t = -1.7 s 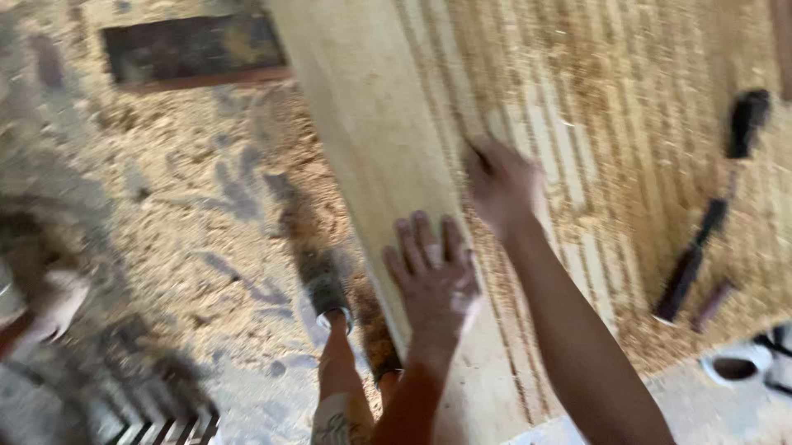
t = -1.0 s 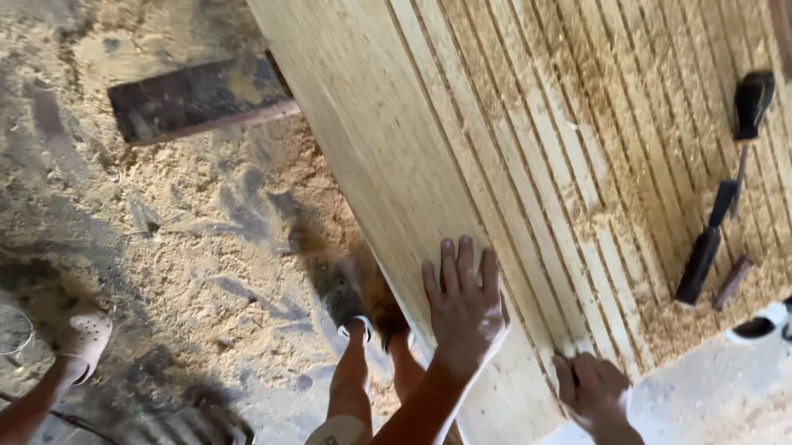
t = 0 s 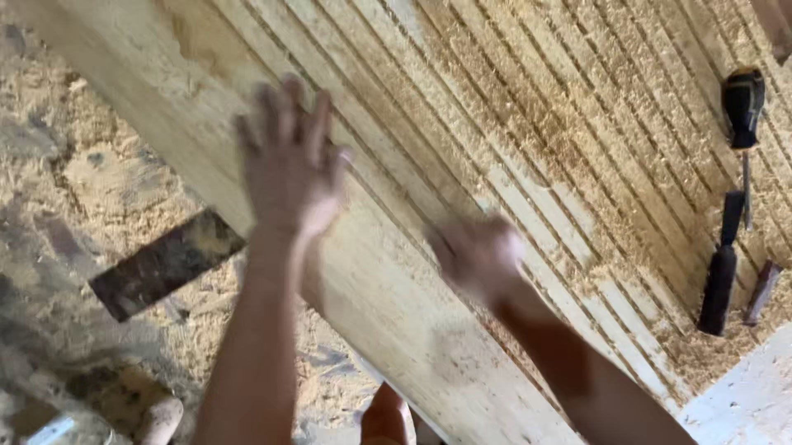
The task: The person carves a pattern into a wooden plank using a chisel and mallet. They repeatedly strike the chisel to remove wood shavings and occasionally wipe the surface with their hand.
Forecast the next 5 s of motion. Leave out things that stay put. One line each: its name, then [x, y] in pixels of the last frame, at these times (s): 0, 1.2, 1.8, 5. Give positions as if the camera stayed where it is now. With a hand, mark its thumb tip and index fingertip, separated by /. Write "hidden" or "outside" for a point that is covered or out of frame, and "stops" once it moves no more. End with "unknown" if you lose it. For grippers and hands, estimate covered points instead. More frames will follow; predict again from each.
wide folded maroon sandpaper piece: [445, 244] [412, 148] outside outside
left hand: [357, 139]/[327, 76] [314, 105]/[300, 72] [310, 100]/[301, 86] [345, 149]/[348, 99]
right hand: [433, 235]/[453, 251] [354, 100]/[363, 119] outside outside

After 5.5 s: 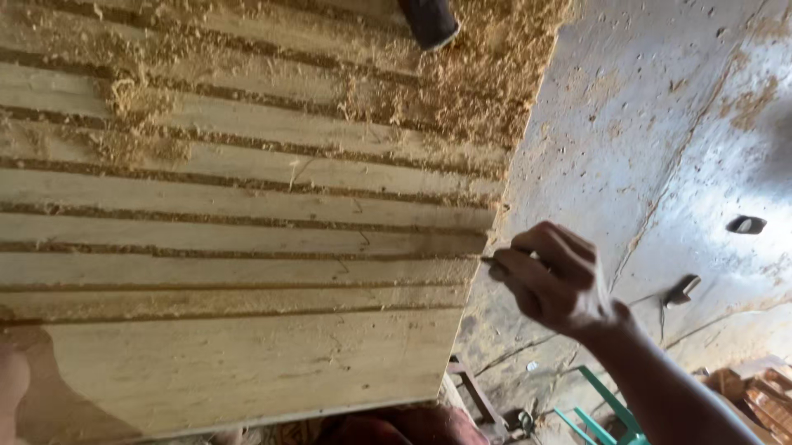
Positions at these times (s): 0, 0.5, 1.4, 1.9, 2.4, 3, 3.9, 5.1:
wide folded maroon sandpaper piece: [497, 263] [497, 263] [505, 252] [542, 272] [535, 264] [527, 251] [515, 292] [426, 249]
right hand: [487, 265]/[499, 260] [494, 256]/[501, 261] [493, 268]/[503, 270] [546, 291]/[544, 290] [531, 282]/[529, 290] [530, 274]/[525, 282] [474, 307]/[467, 304] [420, 284]/[442, 283]

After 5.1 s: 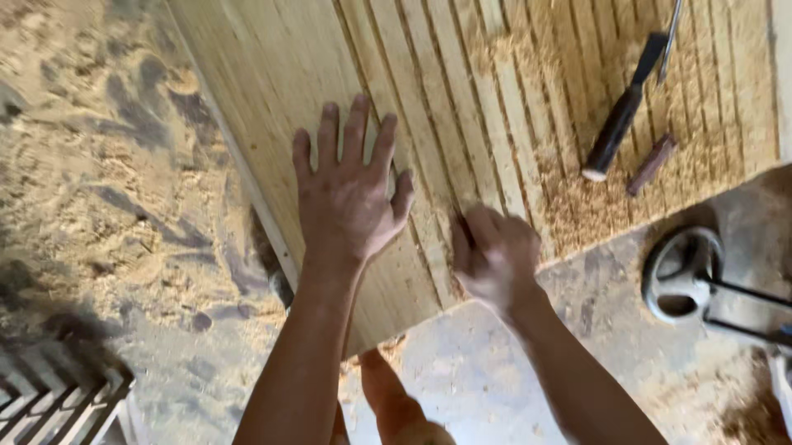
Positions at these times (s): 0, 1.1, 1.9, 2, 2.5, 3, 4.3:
dark-handled wood chisel: [625, 109] [625, 109] [522, 384] [519, 379] [521, 367] [515, 367] [509, 358]
wide folded maroon sandpaper piece: [465, 231] [564, 215] stops
left hand: [399, 173]/[383, 115] [376, 179]/[374, 140] [472, 263]/[473, 251] [493, 310]/[494, 301] [502, 321]/[502, 313] [500, 315]/[499, 309] [499, 296]/[493, 293]
right hand: [463, 225]/[465, 245] [615, 167]/[633, 162] [528, 420]/[531, 382] [530, 417]/[529, 380] [535, 401]/[535, 363] [536, 403]/[531, 363] [533, 396]/[522, 357]

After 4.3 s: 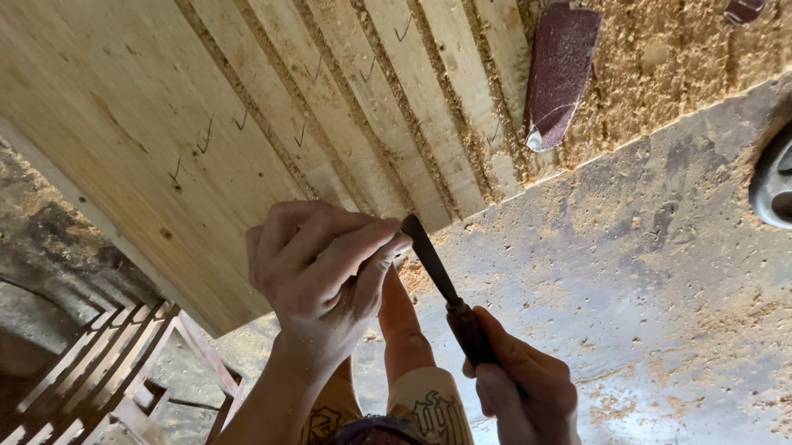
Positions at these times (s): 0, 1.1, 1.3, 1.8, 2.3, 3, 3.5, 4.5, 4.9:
dark-handled wood chisel: [460, 315] [461, 317] [456, 305] [433, 289] [442, 289] [423, 263] [417, 258] [383, 210] [301, 76]
left hand: [413, 233]/[394, 229] [402, 236]/[388, 236] [399, 234]/[386, 233] [386, 224]/[375, 213] [383, 215]/[369, 202] [378, 212]/[364, 196] [372, 203]/[353, 184] [321, 123]/[309, 87] [277, 127]/[267, 89]
right hand: [489, 369]/[484, 314] [481, 357]/[484, 309] [471, 348]/[475, 298] [462, 336]/[465, 286] [462, 332]/[466, 282] [443, 316]/[447, 262] [437, 301]/[437, 246] [409, 262]/[403, 207] [362, 178]/[362, 101]

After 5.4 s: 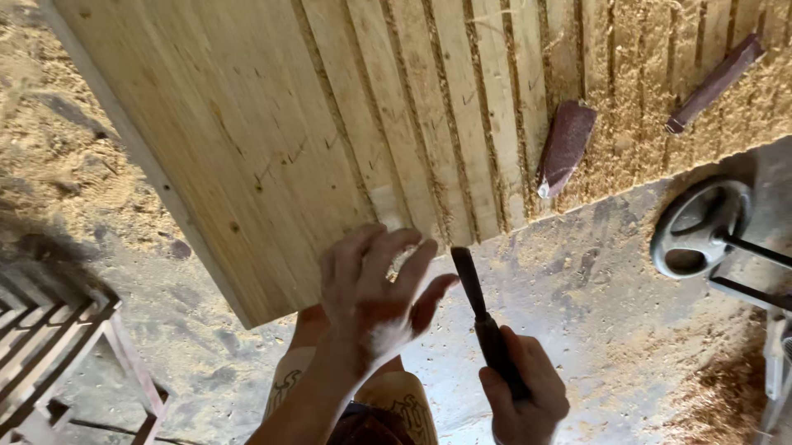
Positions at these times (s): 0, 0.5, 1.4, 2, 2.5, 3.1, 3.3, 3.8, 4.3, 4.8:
dark-handled wood chisel: [486, 328] [483, 324] [473, 322] [466, 317] [465, 301] [467, 290] [464, 275] [462, 275] [461, 260] [653, 166]
left hand: [458, 272]/[432, 243] [463, 278]/[433, 246] [461, 265]/[435, 247] [460, 259]/[438, 248] [454, 246]/[433, 246] [446, 220]/[430, 226] [443, 218]/[425, 225] [440, 189]/[427, 191] [433, 191]/[424, 189] [456, 224]/[427, 165]
right hand: [486, 363]/[508, 328] [494, 363]/[500, 328] [489, 353]/[490, 318] [479, 347]/[478, 311] [478, 336]/[478, 300] [472, 325]/[480, 291] [472, 323]/[480, 287] [467, 308]/[477, 274] [464, 289]/[481, 255] [617, 207]/[625, 175]

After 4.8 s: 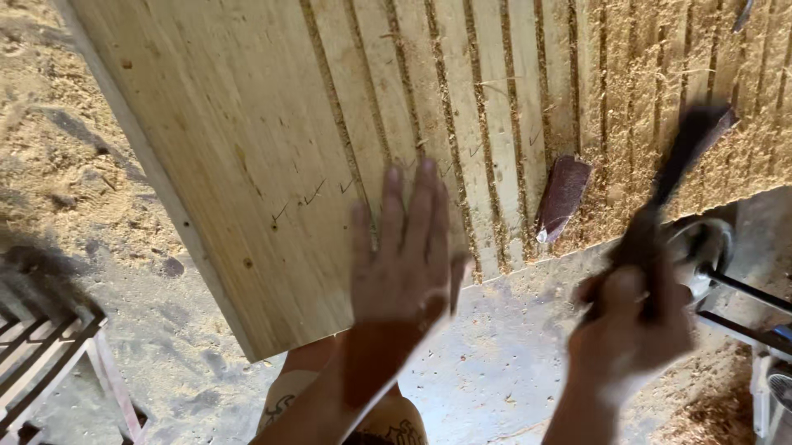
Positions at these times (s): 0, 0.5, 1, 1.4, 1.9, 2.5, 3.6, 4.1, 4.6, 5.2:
dark-handled wood chisel: [650, 216] [672, 74] stops
wide folded maroon sandpaper piece: [562, 198] [562, 198] [468, 276] [443, 315] [411, 189] [369, 214] [394, 4] [477, 55] outside outside
left hand: [461, 269]/[435, 214] [451, 300]/[436, 235] [402, 258]/[392, 221] [392, 242]/[380, 203] [367, 214]/[362, 201] [326, 190]/[330, 180] outside outside outside outside
right hand: [617, 261]/[623, 229] [549, 208]/[595, 189] [467, 258]/[470, 264] [442, 283]/[443, 303] [414, 192]/[411, 198] [365, 141]/[365, 134] [390, 11]/[392, 25] [440, 18]/[439, 32] outside outside/[451, 1]

